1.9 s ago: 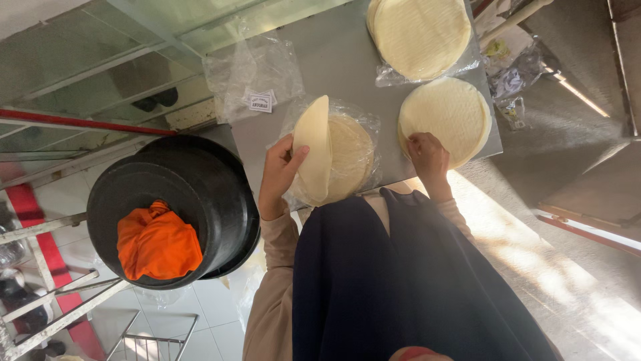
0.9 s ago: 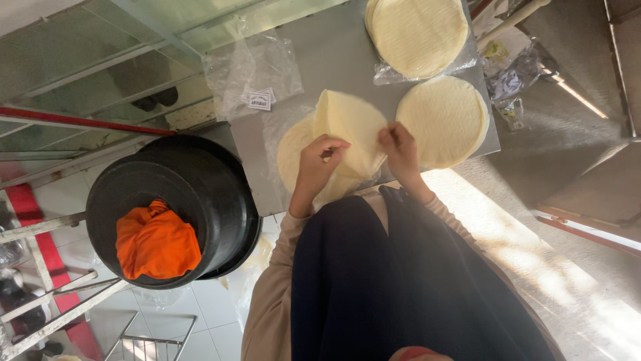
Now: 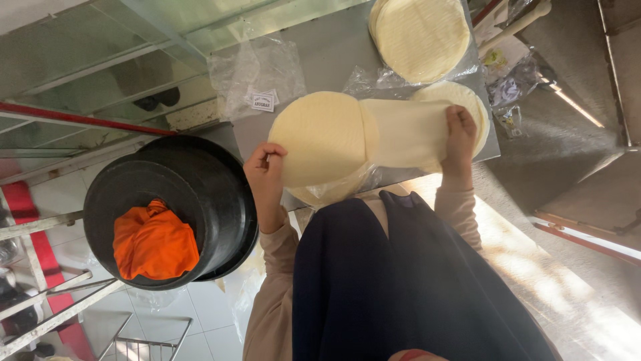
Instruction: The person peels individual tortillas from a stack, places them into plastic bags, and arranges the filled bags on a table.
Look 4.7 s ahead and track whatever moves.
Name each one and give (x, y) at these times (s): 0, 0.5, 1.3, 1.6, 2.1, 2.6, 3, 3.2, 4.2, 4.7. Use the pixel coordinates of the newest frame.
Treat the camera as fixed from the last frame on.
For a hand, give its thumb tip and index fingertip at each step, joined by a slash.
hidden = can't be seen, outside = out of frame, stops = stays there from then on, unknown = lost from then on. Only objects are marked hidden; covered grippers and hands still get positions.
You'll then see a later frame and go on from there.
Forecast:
thin bunch of pale round tortillas: (317, 138) (284, 123) (263, 127) (305, 107) (294, 103) (251, 130) (280, 130) (295, 132) (331, 132) (329, 131)
pale round tortilla: (406, 133) (553, 70) (441, 122) (446, 121) (476, 111) (455, 119) (446, 122) (450, 121) (446, 126) (446, 126)
left hand: (277, 154)/(282, 153) (280, 138)/(289, 134) (287, 132)/(267, 120) (342, 138)/(335, 117) (327, 133)/(321, 115) (274, 140)/(274, 128) (278, 150)/(285, 139) (284, 148)/(293, 138) (355, 148)/(356, 146) (357, 149)/(353, 148)
right hand: (452, 107)/(446, 109) (525, 95)/(521, 93) (392, 128)/(396, 123) (421, 116)/(423, 114) (506, 100)/(505, 98) (420, 119)/(419, 118) (414, 137)/(413, 137) (420, 140)/(418, 139) (362, 153)/(361, 146) (362, 152)/(361, 149)

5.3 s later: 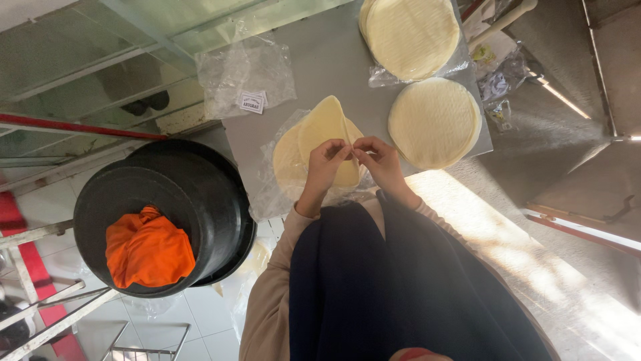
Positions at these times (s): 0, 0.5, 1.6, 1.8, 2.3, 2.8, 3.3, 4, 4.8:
pale round tortilla: hidden hidden (248, 167) (214, 166) (392, 119) (454, 95) (439, 109) (433, 121) (433, 121)
left hand: (348, 148)/(348, 146) (348, 150)/(347, 148) (198, 175)/(202, 156) (206, 165)/(202, 154) (374, 119)/(369, 121) (415, 88)/(413, 81) (402, 125)/(391, 107) (398, 121)/(389, 121) (298, 154)/(293, 155)
right hand: (357, 151)/(354, 147) (357, 148)/(355, 147) (365, 129)/(368, 128) (360, 138)/(366, 125) (405, 129)/(412, 118) (492, 109)/(494, 105) (460, 140)/(459, 132) (471, 140)/(466, 131) (311, 173)/(310, 156)

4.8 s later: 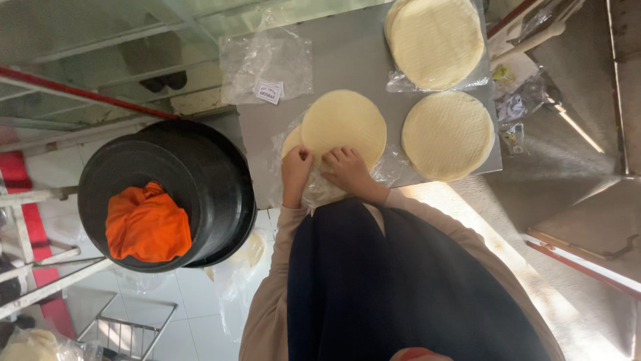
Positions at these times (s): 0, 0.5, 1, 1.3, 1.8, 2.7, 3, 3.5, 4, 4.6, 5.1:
thin bunch of pale round tortillas: (344, 128) (341, 124) (352, 117) (355, 118) (352, 123) (347, 134) (348, 140) (330, 148) (324, 143) (323, 136) (323, 136)
pale round tortilla: hidden hidden hidden hidden hidden (317, 136) (296, 142) (253, 161) (231, 171) (341, 133) (443, 130)
left hand: (311, 153)/(306, 153) (318, 147)/(314, 145) (341, 151)/(334, 143) (339, 148)/(339, 145) (338, 145)/(338, 142) (310, 134)/(312, 144) (272, 135)/(277, 144) (208, 152)/(223, 151) (178, 184)/(192, 161) (323, 140)/(330, 129) (395, 114)/(400, 111)
right hand: (323, 174)/(325, 156) (333, 149)/(332, 147) (347, 144)/(345, 141) (351, 145)/(347, 141) (351, 145)/(349, 141) (368, 131)/(365, 127) (378, 126)/(372, 124) (370, 139)/(371, 137) (366, 138)/(367, 136) (374, 141)/(350, 142) (474, 124)/(479, 118)

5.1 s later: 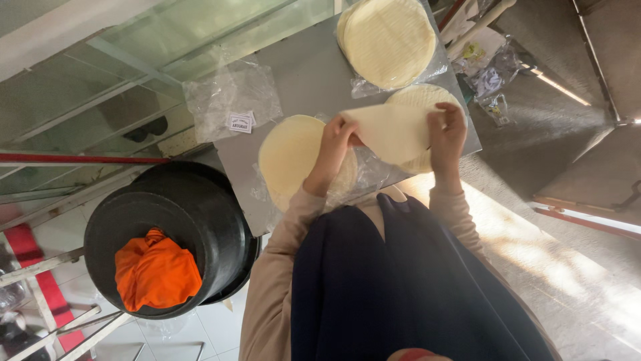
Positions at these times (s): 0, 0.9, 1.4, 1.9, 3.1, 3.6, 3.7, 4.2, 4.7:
thin bunch of pale round tortillas: (295, 153) (295, 153) (295, 155) (301, 142) (307, 156) (286, 173) (277, 176) (219, 187) (271, 172)
pale round tortilla: (393, 130) (422, 122) (402, 137) (402, 137) (402, 137) (402, 137) (402, 137) (402, 137) hidden
pale round tortilla: hidden hidden hidden hidden hidden (330, 155) (338, 152) (466, 70) (412, 130)
left hand: (354, 121)/(360, 117) (378, 141)/(371, 137) (262, 174)/(255, 170) (297, 162)/(295, 162) (306, 165)/(310, 160) (244, 175)/(257, 163) (233, 182)/(248, 165) (200, 190)/(212, 174) (268, 170)/(269, 161)
right hand: (432, 115)/(436, 108) (452, 137)/(462, 122) (322, 175)/(314, 163) (308, 177)/(304, 163) (315, 161)/(314, 159) (351, 123)/(340, 122) (366, 120)/(353, 119) (453, 100)/(447, 92) (387, 150)/(387, 134)

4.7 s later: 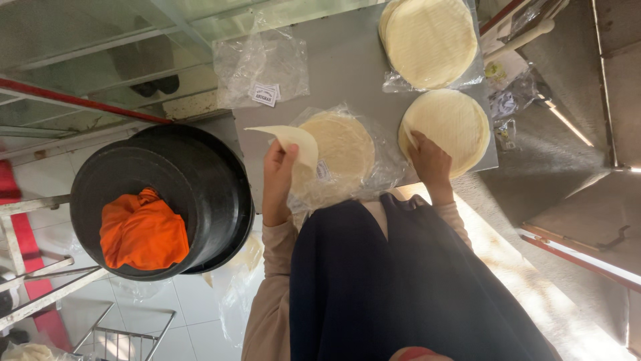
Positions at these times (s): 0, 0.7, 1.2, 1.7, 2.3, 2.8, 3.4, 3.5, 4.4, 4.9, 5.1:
thin bunch of pale round tortillas: (294, 148) (317, 131) (340, 127) (339, 129) (345, 131) (344, 131) (345, 134) (344, 133) (340, 130) (345, 135) (340, 131)
left hand: (295, 145)/(297, 136) (346, 149)/(342, 145) (362, 164)/(353, 152) (359, 162)/(350, 153) (357, 161)/(350, 154) (353, 161)/(351, 156) (352, 159)/(349, 156) (350, 158)/(348, 156) (338, 147)/(337, 152) (326, 145)/(325, 150) (331, 151)/(324, 136)
right hand: (412, 148)/(415, 132) (353, 157)/(353, 151) (366, 149)/(364, 148) (359, 154)/(355, 156) (358, 156)/(354, 159) (359, 155)/(353, 161) (356, 159)/(353, 161) (357, 157)/(354, 161) (353, 147)/(349, 151) (355, 136)/(359, 143) (343, 149)/(348, 153)

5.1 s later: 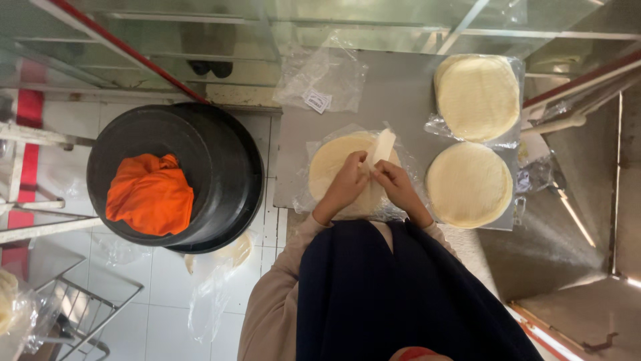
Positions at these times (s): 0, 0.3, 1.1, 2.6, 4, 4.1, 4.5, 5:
thin bunch of pale round tortillas: (379, 155) (369, 157) (366, 156) (369, 166) (372, 142) (378, 149) (451, 181) (457, 192)
pale round tortilla: hidden hidden hidden (416, 170) (503, 183) (503, 185) (534, 173) (534, 173)
left hand: (366, 170)/(364, 155) (357, 164)/(355, 164) (363, 157)/(363, 165) (363, 148)/(364, 154) (363, 140)/(364, 125) (377, 145)/(379, 128) (449, 170)/(459, 162) (452, 164)/(448, 162)
right hand: (376, 173)/(380, 178) (366, 173)/(368, 176) (376, 160)/(378, 160) (431, 149)/(424, 156) (453, 187)/(455, 184) (451, 190)/(453, 187) (477, 190)/(472, 180) (490, 194)/(491, 191)

